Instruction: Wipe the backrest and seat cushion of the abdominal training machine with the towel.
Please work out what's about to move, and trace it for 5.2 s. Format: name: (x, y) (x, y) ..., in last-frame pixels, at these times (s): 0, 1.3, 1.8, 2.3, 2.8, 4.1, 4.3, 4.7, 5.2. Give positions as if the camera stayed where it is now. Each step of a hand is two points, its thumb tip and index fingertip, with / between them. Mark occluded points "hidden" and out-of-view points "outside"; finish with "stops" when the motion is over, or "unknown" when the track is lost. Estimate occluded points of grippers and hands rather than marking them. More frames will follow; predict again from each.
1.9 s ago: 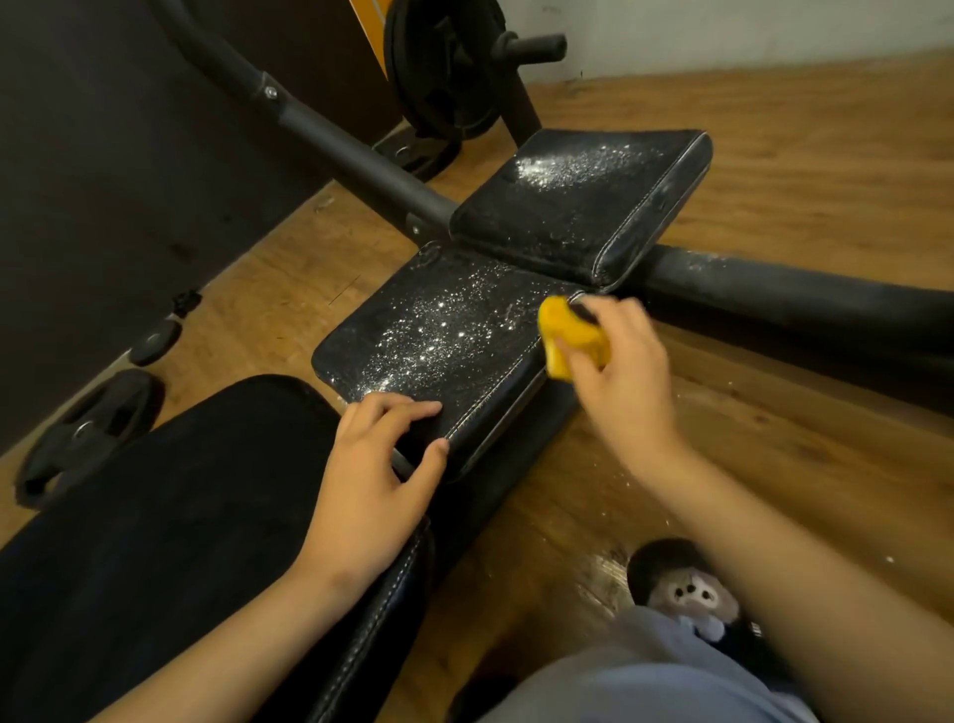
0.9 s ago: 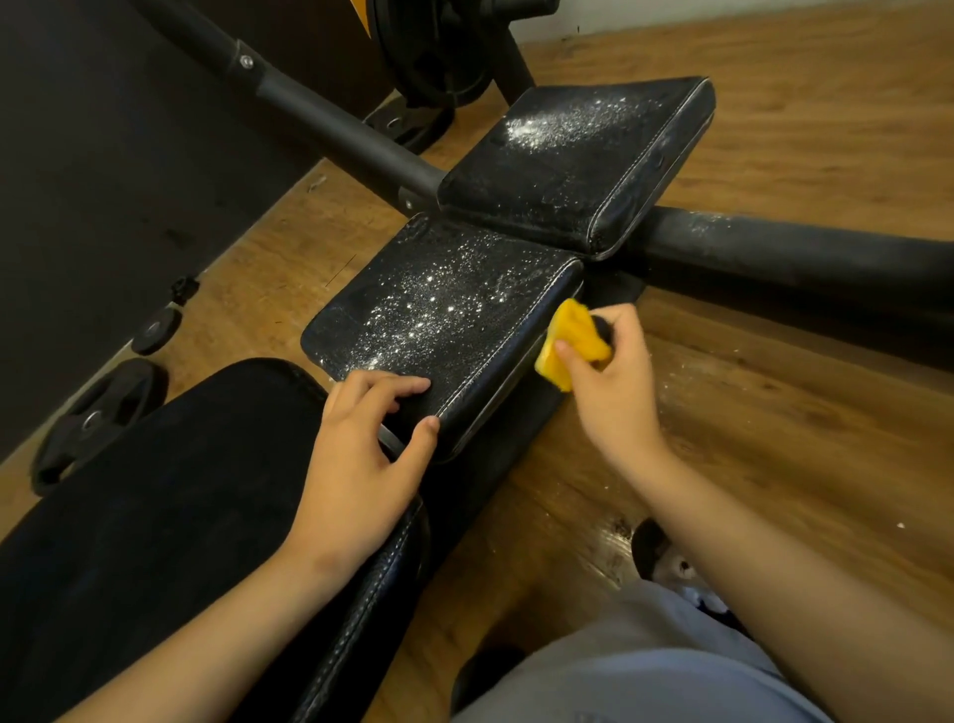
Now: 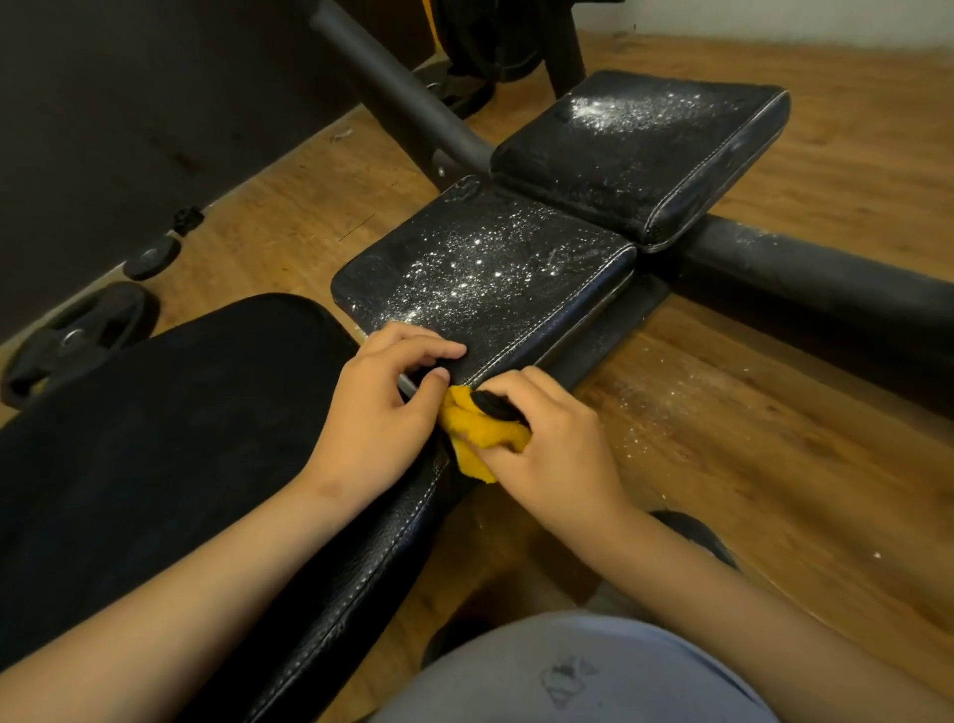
yellow towel: (480, 429) (374, 208) (324, 265) (350, 249) (393, 218) (461, 171) (468, 192) (423, 216) (396, 219)
left hand: (442, 365)/(467, 345) (320, 265)/(325, 259) (327, 290)/(310, 318) (335, 282)/(293, 312) (336, 283)/(294, 313) (325, 273)/(294, 308) (313, 253)/(337, 280) (339, 279)/(339, 300) (341, 281)/(346, 296)
right hand: (469, 434)/(474, 401) (363, 213)/(339, 188) (317, 276)/(303, 278) (348, 265)/(334, 267) (395, 236)/(379, 236) (457, 190)/(457, 171) (464, 208)/(467, 188) (414, 228)/(421, 210) (387, 232)/(389, 214)

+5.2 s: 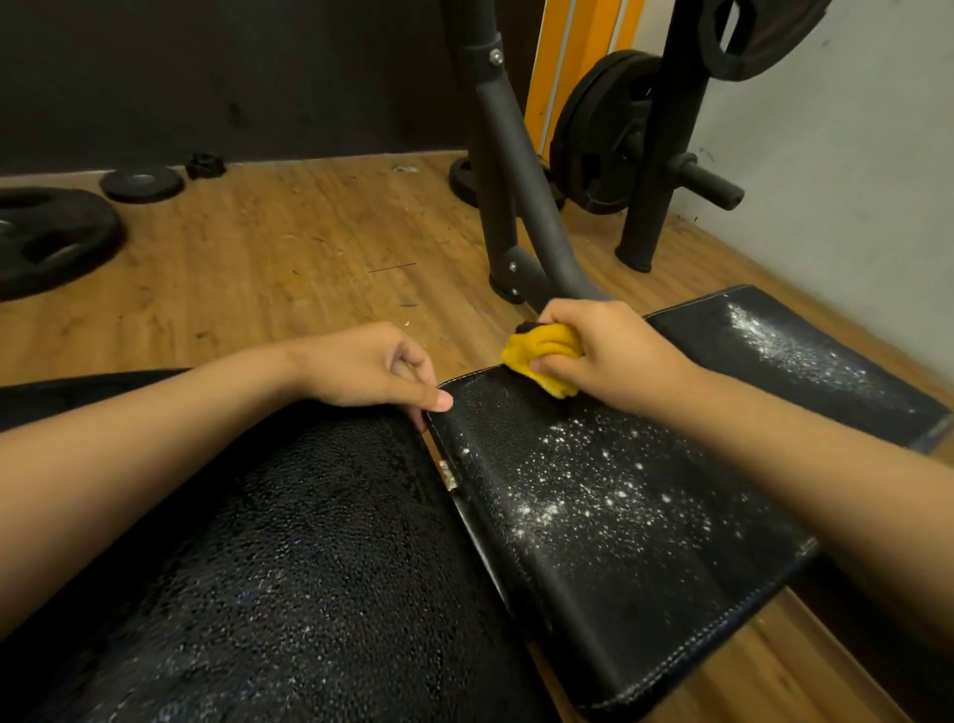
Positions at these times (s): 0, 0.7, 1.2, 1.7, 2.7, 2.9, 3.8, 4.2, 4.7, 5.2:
yellow towel: (543, 356) (463, 414) (446, 412) (460, 451) (507, 531) (456, 445) (717, 568) (633, 596) (608, 558) (589, 548)
left hand: (458, 405)/(439, 411) (413, 376)/(350, 396) (360, 376)/(333, 399) (364, 376)/(333, 396) (364, 386)/(326, 395) (362, 385)/(320, 395) (514, 542)/(498, 466) outside/(552, 563) (645, 721)/(554, 565) (631, 703)/(541, 583)
right hand: (526, 366)/(535, 345) (449, 428)/(449, 404) (423, 419)/(458, 401) (433, 456)/(468, 429) (478, 537)/(494, 511) (449, 450)/(464, 431) (692, 572)/(690, 514) (606, 610)/(598, 550) (581, 580)/(584, 533) (561, 568)/(564, 520)

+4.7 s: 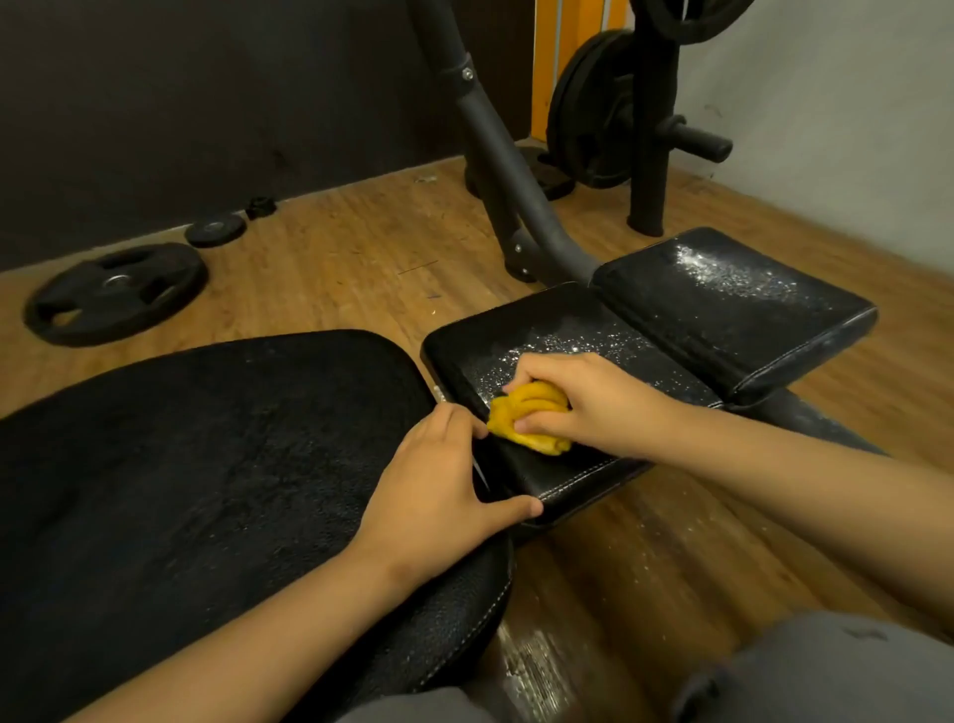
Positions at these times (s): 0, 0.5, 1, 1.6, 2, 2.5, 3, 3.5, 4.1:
yellow towel: (529, 417) (519, 414) (503, 419) (473, 365) (284, 346) (399, 296) (537, 308) (499, 332) (545, 410)
left hand: (547, 505)/(496, 427) (543, 500)/(489, 440) (431, 409)/(425, 384) (431, 403)/(427, 374) (218, 369)/(211, 338) (336, 361)/(336, 331) (461, 355)/(454, 330) (463, 359)/(452, 332) (437, 455)/(432, 404)
right hand: (510, 431)/(513, 404) (500, 428)/(503, 399) (483, 433)/(478, 400) (460, 376)/(462, 347) (276, 345)/(270, 314) (396, 299)/(394, 276) (536, 306)/(530, 289) (493, 341)/(490, 324) (535, 423)/(529, 400)

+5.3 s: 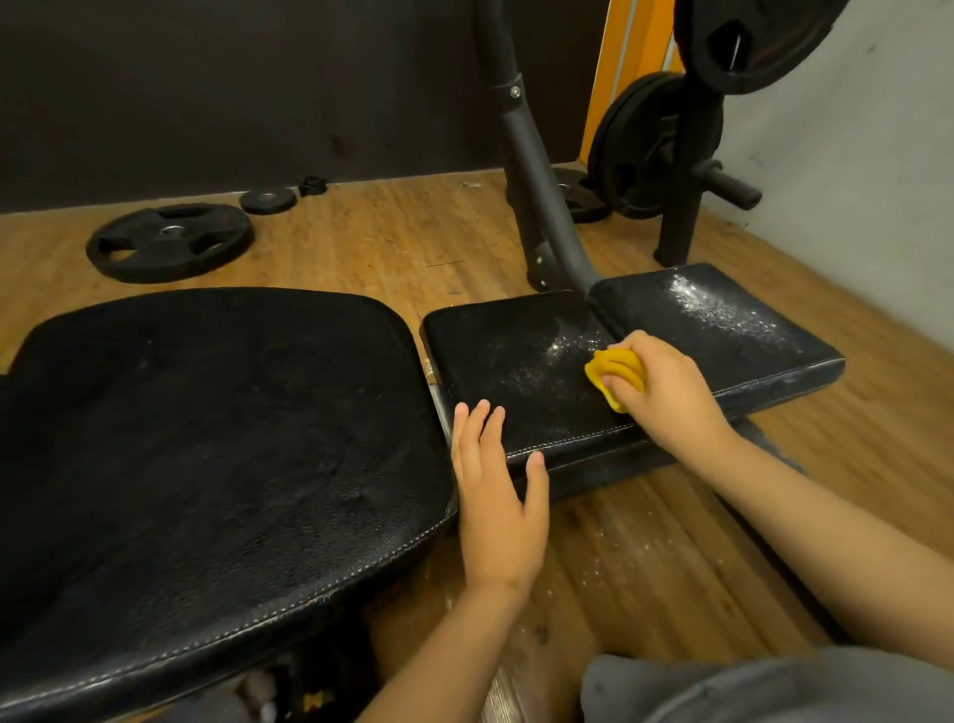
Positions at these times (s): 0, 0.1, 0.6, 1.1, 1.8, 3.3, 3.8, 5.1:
yellow towel: (614, 377) (592, 397) (555, 440) (565, 393) (663, 370) (652, 384) (551, 296) (512, 366)
left hand: (532, 446)/(502, 398) (533, 446)/(500, 398) (530, 445)/(498, 394) (530, 449)/(498, 396) (535, 453)/(503, 398) (583, 472)/(498, 402) (548, 447)/(499, 405) (545, 447)/(469, 401)
right hand: (605, 379)/(613, 361) (580, 407)/(584, 380) (542, 452)/(541, 417) (557, 401)/(563, 377) (653, 375)/(667, 358) (644, 392)/(647, 370) (549, 300)/(556, 288) (502, 372)/(503, 350)

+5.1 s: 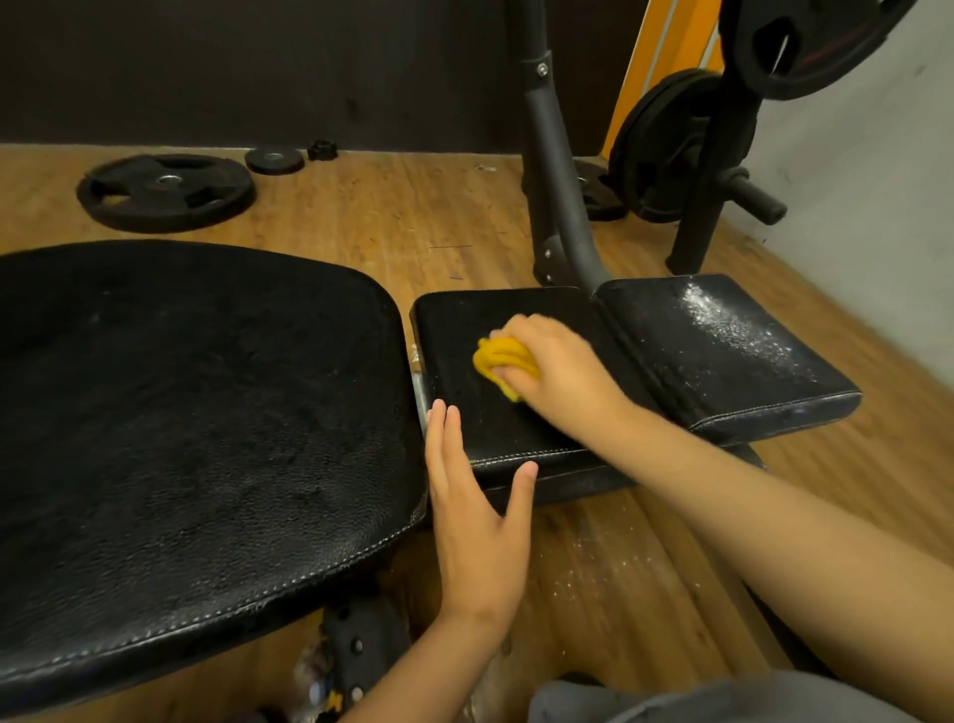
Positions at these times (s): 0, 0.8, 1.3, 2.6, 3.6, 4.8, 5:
yellow towel: (504, 364) (739, 435) (597, 386) (505, 371) (522, 370) (639, 377) (596, 325)
left hand: (528, 457)/(451, 397) (506, 467)/(450, 397) (539, 423)/(485, 359) (511, 462)/(476, 361) (501, 461)/(452, 367) stops
right hand: (492, 368)/(496, 345) (724, 432)/(758, 413) (571, 402)/(600, 368) (495, 381)/(521, 364) (512, 388)/(539, 366) (624, 393)/(659, 375) (583, 340)/(610, 320)

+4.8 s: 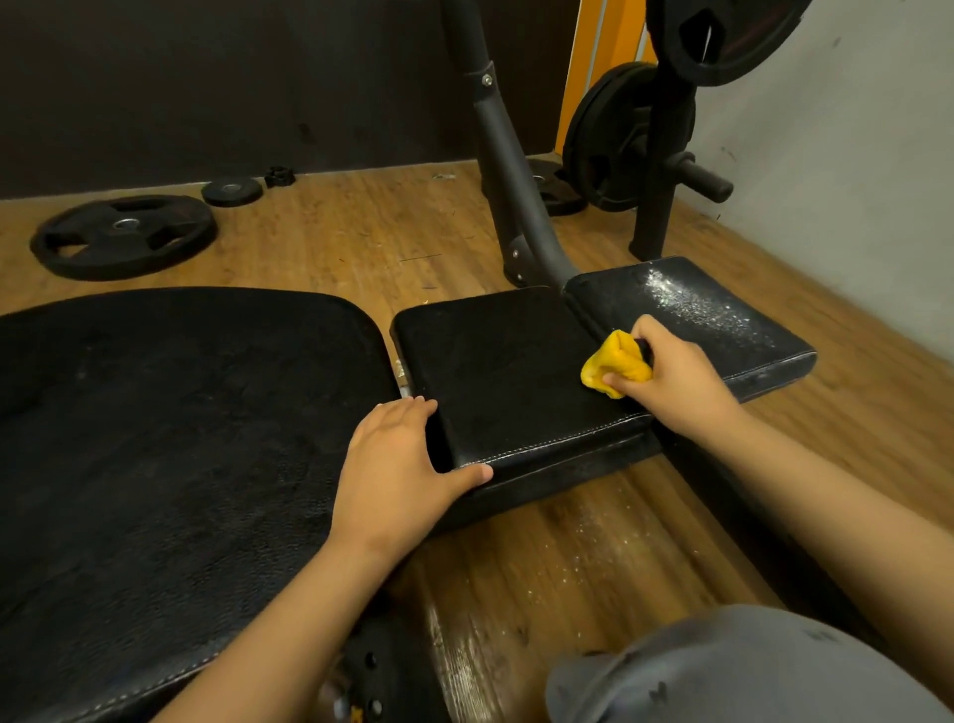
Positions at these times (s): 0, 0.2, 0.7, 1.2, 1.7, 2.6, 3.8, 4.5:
yellow towel: (614, 364) (568, 320) (587, 329) (452, 353) (425, 307) (380, 391) (88, 386) (516, 416)
left hand: (492, 461)/(437, 383) (494, 461)/(438, 382) (494, 460)/(438, 381) (491, 456)/(438, 378) (494, 458)/(439, 381) (106, 537)/(114, 511) outside (293, 508)/(311, 478)
right hand: (602, 381)/(632, 359) (559, 336)/(581, 314) (579, 343)/(600, 324) (445, 371)/(460, 344) (425, 319)/(434, 294) (366, 414)/(380, 394) (76, 407)/(86, 368) (503, 444)/(527, 415)

